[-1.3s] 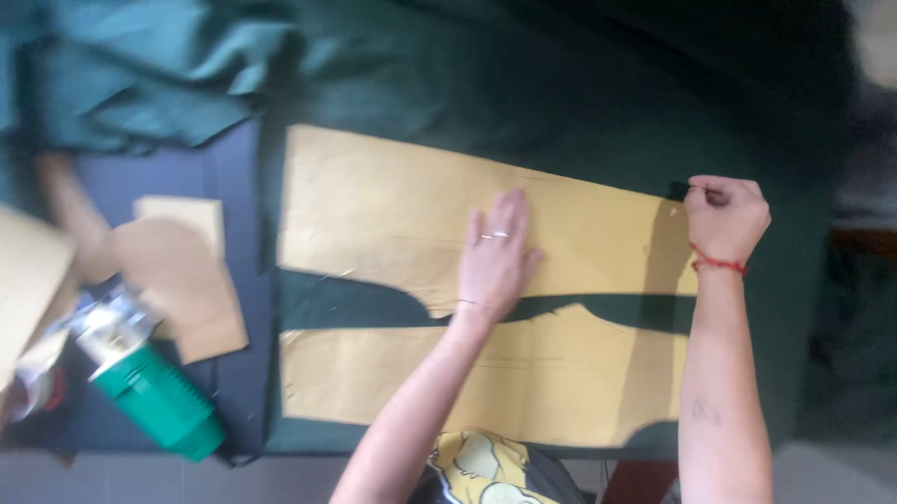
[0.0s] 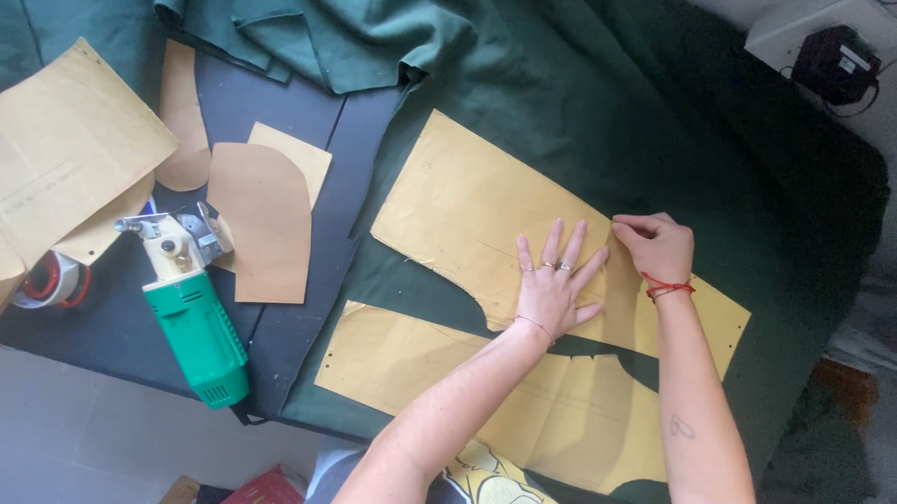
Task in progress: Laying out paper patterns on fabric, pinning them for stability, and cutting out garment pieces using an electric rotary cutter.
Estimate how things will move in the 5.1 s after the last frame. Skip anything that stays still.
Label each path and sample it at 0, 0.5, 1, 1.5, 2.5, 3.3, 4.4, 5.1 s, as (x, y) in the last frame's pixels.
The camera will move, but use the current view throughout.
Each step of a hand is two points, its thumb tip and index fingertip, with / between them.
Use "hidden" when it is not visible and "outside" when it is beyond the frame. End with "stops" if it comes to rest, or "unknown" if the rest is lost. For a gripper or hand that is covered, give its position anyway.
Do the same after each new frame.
yellow paper trouser pattern with straight waist: (540, 238) (540, 238) (540, 238) (540, 238) (540, 238) (540, 238) (540, 238) (567, 253)
left hand: (601, 309)/(610, 250) (600, 310)/(595, 260) (585, 290)/(588, 244) (572, 276)/(571, 251) (385, 212)/(395, 212) (423, 219)/(426, 228) (567, 296)/(608, 312) (571, 270)/(626, 238)
right hand: (614, 231)/(619, 218) (584, 229)/(587, 216) (379, 217)/(378, 208) (435, 129)/(438, 118) (404, 252)/(401, 240) (527, 320)/(527, 308) (605, 339)/(619, 336) (748, 419)/(758, 415)

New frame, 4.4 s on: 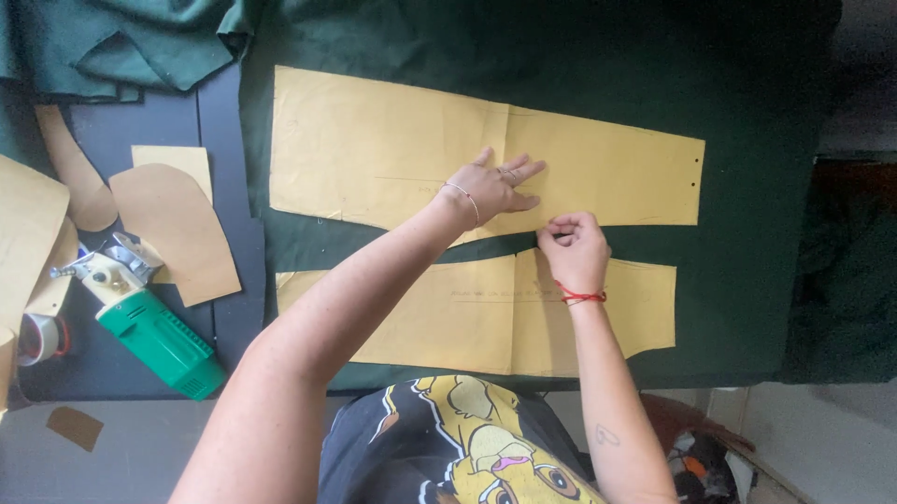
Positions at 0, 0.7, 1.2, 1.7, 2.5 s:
yellow paper trouser pattern with straight waist: (469, 157) (472, 163) (499, 184) (268, 302) outside
yellow paper trouser pattern with curved pocket cutout: (484, 315) (484, 315) (484, 315) (484, 315) (454, 482)
left hand: (489, 205)/(537, 205) (488, 178)/(529, 124) (475, 176)/(534, 97) (198, 394)/(197, 449) outside
right hand: (541, 233)/(555, 224) (726, 261)/(736, 253) (623, 285)/(639, 269) (492, 328)/(553, 272) outside

